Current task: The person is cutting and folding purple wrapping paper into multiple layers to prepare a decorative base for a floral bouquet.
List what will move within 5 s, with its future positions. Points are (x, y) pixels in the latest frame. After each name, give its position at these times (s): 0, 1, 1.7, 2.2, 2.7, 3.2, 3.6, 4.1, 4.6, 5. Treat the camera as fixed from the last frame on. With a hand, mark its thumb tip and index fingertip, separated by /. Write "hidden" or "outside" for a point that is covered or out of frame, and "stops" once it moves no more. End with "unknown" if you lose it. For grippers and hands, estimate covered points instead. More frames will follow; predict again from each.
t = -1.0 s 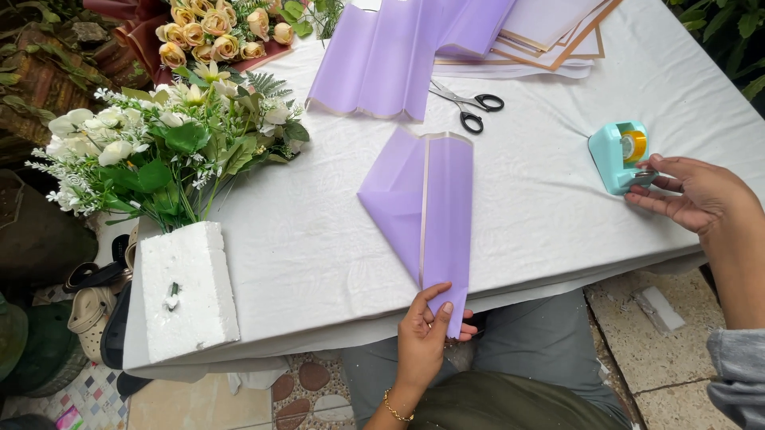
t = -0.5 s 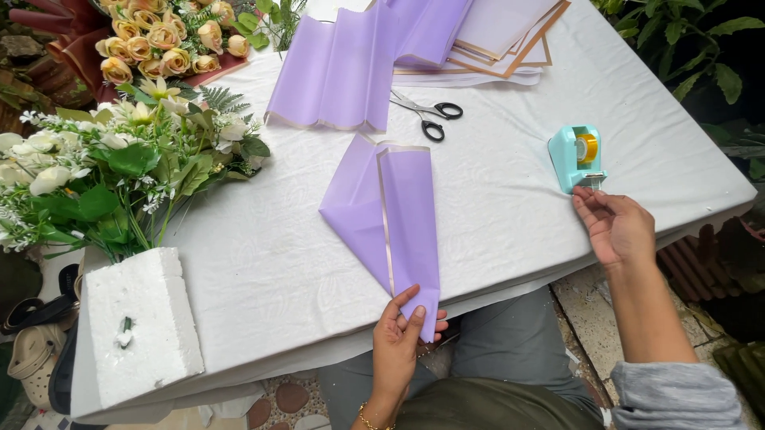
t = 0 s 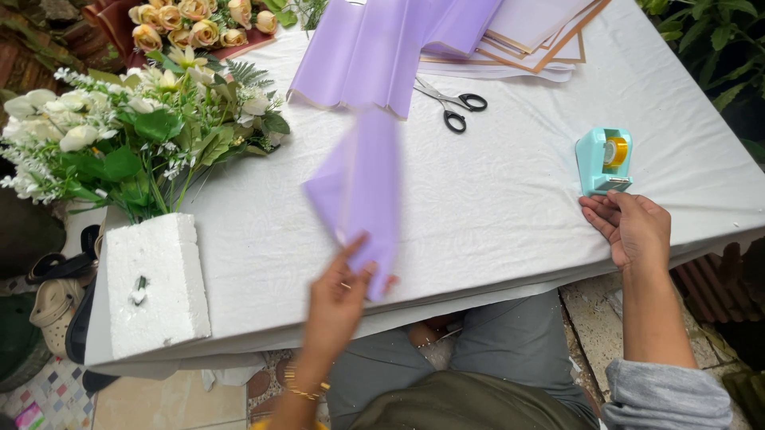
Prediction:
folded purple wrapping paper sheet: (359, 193) (387, 178) (391, 178) (390, 184) (398, 158) (392, 182) (406, 161) (393, 175) (393, 154) (392, 162)
left hand: (374, 272)/(364, 234) (363, 285)/(385, 230) (386, 279)/(371, 269) (373, 278)/(366, 273) (378, 270)/(371, 262) (381, 275)/(377, 274) (378, 274)/(371, 266) (378, 275)/(372, 269) (365, 264)/(361, 265) (354, 274)/(354, 271)
right hand: (614, 193)/(611, 197) (619, 189)/(616, 205) (463, 248)/(460, 225) (393, 173)/(389, 132) (362, 250)/(339, 219) (368, 146)/(351, 103) (346, 202)/(337, 155) (392, 157)/(383, 117) (390, 211)/(371, 184) (362, 251)/(370, 255)

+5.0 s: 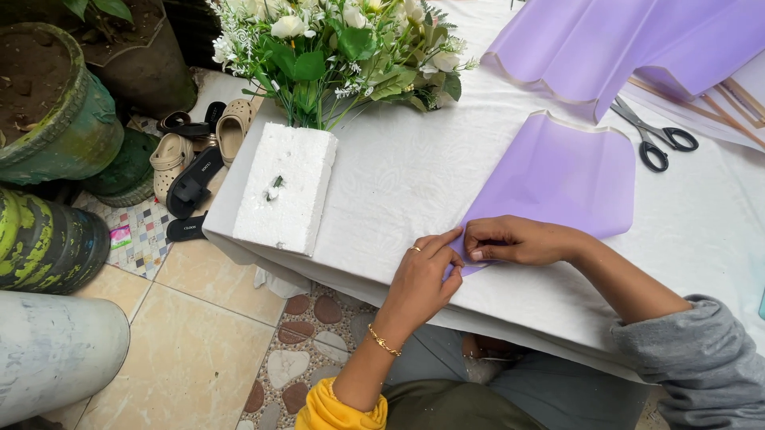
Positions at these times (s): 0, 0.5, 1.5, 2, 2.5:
right hand: (475, 254)/(480, 261) (464, 260)/(475, 262) (472, 282)/(469, 249) (478, 263)/(483, 223) (479, 230)/(482, 235)

